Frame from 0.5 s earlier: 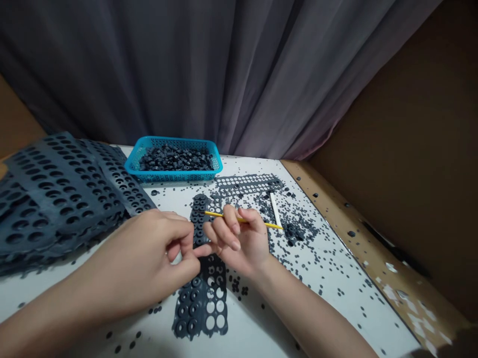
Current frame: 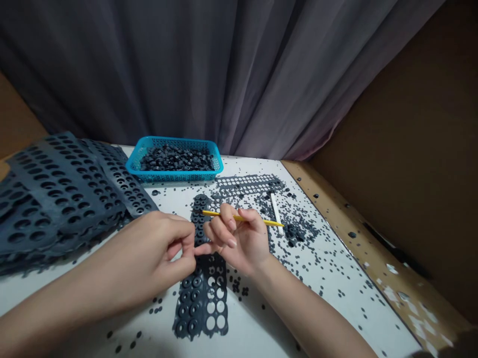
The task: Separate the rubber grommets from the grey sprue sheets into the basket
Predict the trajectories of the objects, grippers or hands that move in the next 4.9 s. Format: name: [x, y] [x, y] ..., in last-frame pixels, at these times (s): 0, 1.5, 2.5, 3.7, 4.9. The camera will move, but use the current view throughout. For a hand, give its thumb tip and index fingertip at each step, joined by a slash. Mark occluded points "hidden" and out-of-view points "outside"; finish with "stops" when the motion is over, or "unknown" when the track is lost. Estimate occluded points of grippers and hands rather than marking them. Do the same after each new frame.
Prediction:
yellow craft knife: [243, 219] [243, 215] [247, 209] [263, 214] [259, 213]
left hand: [185, 251]/[168, 262] [193, 238]/[179, 255] [197, 221]/[187, 244] [176, 221]/[170, 229] [204, 233]/[201, 211]
right hand: [239, 208]/[237, 228] [242, 210]/[240, 221] [251, 202]/[247, 214] [233, 199]/[251, 199] [230, 236]/[240, 216]

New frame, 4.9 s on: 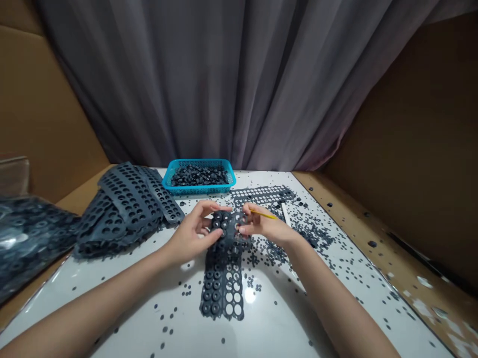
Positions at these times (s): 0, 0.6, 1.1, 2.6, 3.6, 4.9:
yellow craft knife: [262, 214] [261, 223] [251, 218] [259, 316] [257, 312] [250, 293]
grey rubber sprue sheet: [224, 254] [217, 316] [212, 262] [214, 253] [214, 254] [211, 257]
left hand: [221, 228]/[219, 212] [211, 223]/[213, 210] [204, 229]/[209, 216] [209, 310]/[210, 316] [210, 290]/[207, 302] [196, 290]/[205, 293]
right hand: [240, 230]/[248, 217] [231, 230]/[250, 217] [235, 208]/[232, 214] [231, 307]/[226, 317] [231, 303]/[226, 315] [228, 289]/[225, 302]

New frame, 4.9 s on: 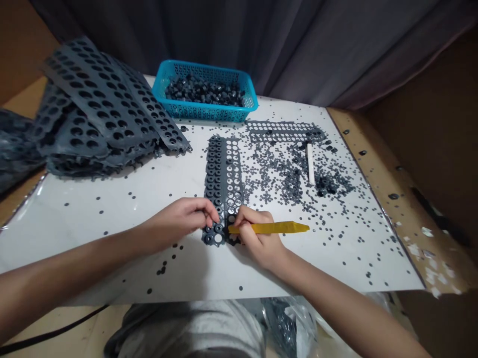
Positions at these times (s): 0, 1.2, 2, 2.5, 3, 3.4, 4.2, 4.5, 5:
yellow craft knife: [269, 228] [269, 216] [265, 220] [265, 221] [263, 219] [268, 209] [260, 206] [257, 206] [265, 201]
handful of black rubber grommets: hidden [195, 210] [197, 211] [198, 205] [198, 200] [192, 201] [197, 196] stops
left hand: [206, 219]/[216, 222] [215, 209]/[217, 214] [205, 207]/[215, 210] [212, 218]/[213, 224] [215, 201]/[212, 205] [213, 204]/[213, 207] [211, 213]/[216, 218] [213, 196]/[209, 199] [206, 185]/[214, 191]
right hand: [242, 221]/[239, 232] [243, 211]/[239, 219] [242, 214]/[238, 223] [242, 213]/[239, 223] [241, 213]/[237, 221] [243, 204]/[238, 211] [238, 203]/[237, 210] [237, 202]/[234, 210] [240, 196]/[234, 203]

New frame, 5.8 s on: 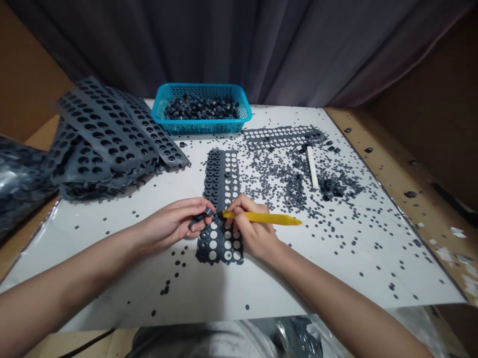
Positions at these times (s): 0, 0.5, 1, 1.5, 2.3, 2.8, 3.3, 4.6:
yellow craft knife: [261, 218] [282, 205] [286, 194] [284, 197] [259, 219] [256, 219] [256, 220] [250, 206]
handful of black rubber grommets: [201, 217] [218, 217] [216, 218] [203, 154] hidden hidden hidden hidden
left hand: [206, 209]/[213, 209] [216, 202]/[232, 200] [219, 210]/[230, 197] [209, 148]/[216, 131] [219, 188]/[222, 186] [215, 219]/[217, 223] [211, 215]/[215, 221] [211, 211]/[218, 209]
right hand: [237, 206]/[230, 212] [256, 191]/[276, 197] [264, 186]/[280, 189] [268, 179]/[278, 188] [235, 216]/[231, 223] [234, 212]/[241, 226] [234, 212]/[242, 224] [230, 203]/[238, 215]

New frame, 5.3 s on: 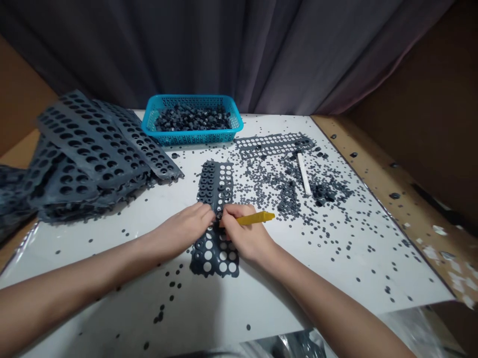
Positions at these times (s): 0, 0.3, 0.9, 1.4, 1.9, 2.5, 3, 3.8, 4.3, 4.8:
few black rubber grommets: hidden hidden [191, 208] [193, 212] [197, 209] [207, 200] [216, 192] hidden hidden hidden
left hand: [209, 223]/[211, 231] [198, 198]/[195, 202] [197, 196]/[200, 207] [197, 199]/[203, 212] [200, 202]/[205, 206] [256, 174]/[257, 173] [211, 194]/[227, 178] [210, 219]/[216, 212] [209, 211]/[210, 218] [207, 200]/[206, 204]

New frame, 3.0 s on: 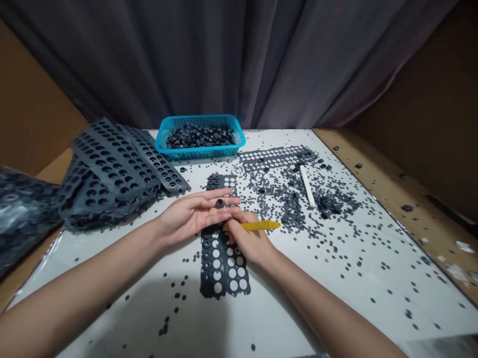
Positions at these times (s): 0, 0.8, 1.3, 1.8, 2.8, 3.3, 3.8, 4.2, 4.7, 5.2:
yellow craft knife: [254, 226] [250, 226] [254, 224] [255, 224] [242, 282] [261, 257] [286, 219] [261, 219] [252, 216] [252, 216]
few black rubber grommets: hidden hidden hidden [198, 212] [197, 217] [219, 223] hidden hidden hidden hidden
left hand: [215, 206]/[230, 191] [214, 230]/[220, 224] [214, 223]/[215, 230] [212, 212]/[211, 215] [198, 208]/[204, 210] [219, 220]/[227, 232] [195, 124]/[183, 121] [203, 216]/[197, 219] [201, 218]/[202, 223] [206, 218]/[204, 214]
right hand: [230, 221]/[231, 237] [229, 221]/[232, 235] [231, 221]/[235, 235] [229, 220]/[233, 235] [212, 272]/[223, 267] [227, 232]/[247, 235] [265, 193]/[258, 187] [267, 199]/[253, 190] [214, 227]/[219, 216] [232, 209]/[229, 212]

